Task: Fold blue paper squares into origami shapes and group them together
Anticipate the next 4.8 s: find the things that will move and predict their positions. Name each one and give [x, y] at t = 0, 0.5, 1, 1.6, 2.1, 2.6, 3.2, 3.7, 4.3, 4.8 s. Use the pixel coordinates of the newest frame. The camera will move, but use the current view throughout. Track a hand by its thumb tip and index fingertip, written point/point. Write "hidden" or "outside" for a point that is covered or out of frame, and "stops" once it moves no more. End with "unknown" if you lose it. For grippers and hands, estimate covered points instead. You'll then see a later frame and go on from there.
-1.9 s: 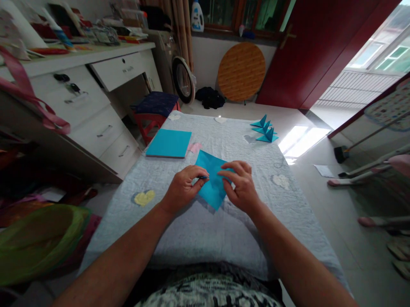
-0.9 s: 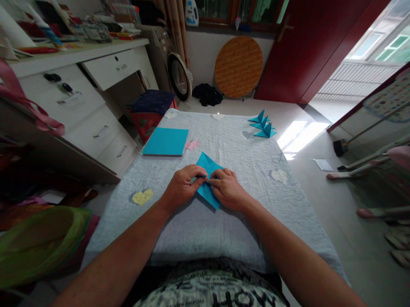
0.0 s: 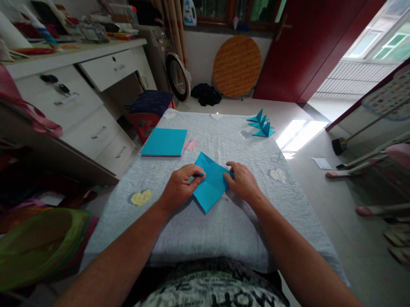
creased blue origami paper: [209, 182] [207, 181] [205, 186] [206, 188] [203, 183] [201, 184] [199, 181] [200, 180] [205, 179] [208, 176]
left hand: [204, 176]/[205, 178] [204, 175]/[205, 176] [206, 177]/[207, 177] [207, 180]/[207, 181] [200, 171]/[199, 172] [199, 170]/[197, 172] [199, 170]/[195, 171] [201, 172]/[197, 171] [205, 179]/[203, 179] [205, 187]/[210, 188]
right hand: [225, 173]/[225, 165] [216, 180]/[218, 176] [214, 179]/[210, 180] [210, 179]/[211, 174] [213, 181]/[211, 177] [204, 187]/[206, 179] [202, 198]/[207, 178] [208, 186]/[211, 189] [210, 188]/[213, 161] [216, 192]/[209, 182]

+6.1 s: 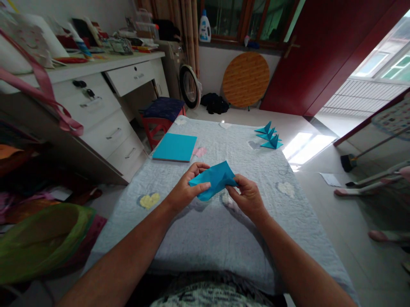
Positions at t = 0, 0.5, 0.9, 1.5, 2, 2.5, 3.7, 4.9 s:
creased blue origami paper: [215, 179] [216, 179] [220, 174] [220, 174] [222, 177] [224, 182] [230, 181] [223, 173]
left hand: [211, 184]/[208, 170] [210, 181]/[211, 172] [211, 188]/[206, 165] [217, 186]/[215, 178] [222, 185]/[209, 163] [228, 194]/[219, 184] [230, 198]/[225, 201] [226, 188]/[222, 195]
right hand: [227, 186]/[227, 189] [228, 186]/[228, 189] [230, 183]/[230, 184] [226, 187]/[227, 189] [222, 185]/[225, 171] [225, 182]/[226, 184] [228, 181]/[229, 180] [225, 183]/[228, 187]

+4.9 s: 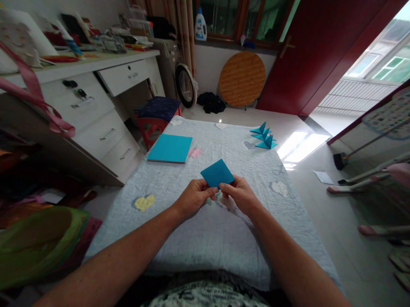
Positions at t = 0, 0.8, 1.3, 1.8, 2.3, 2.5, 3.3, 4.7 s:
creased blue origami paper: [217, 174] [215, 181] [212, 186] [212, 180] [212, 178] [215, 173] [216, 172] [213, 175]
left hand: [220, 189]/[216, 196] [211, 177]/[206, 174] [210, 178]/[206, 178] [212, 182]/[205, 169] [215, 182]/[212, 175] [214, 182]/[204, 164] [214, 187]/[210, 168] [208, 186]/[214, 182]
right hand: [219, 184]/[222, 188] [224, 179]/[225, 178] [224, 192]/[215, 183] [226, 182]/[224, 171] [222, 182]/[223, 177] [223, 181]/[222, 182] [227, 182]/[224, 175] [227, 181]/[229, 177]

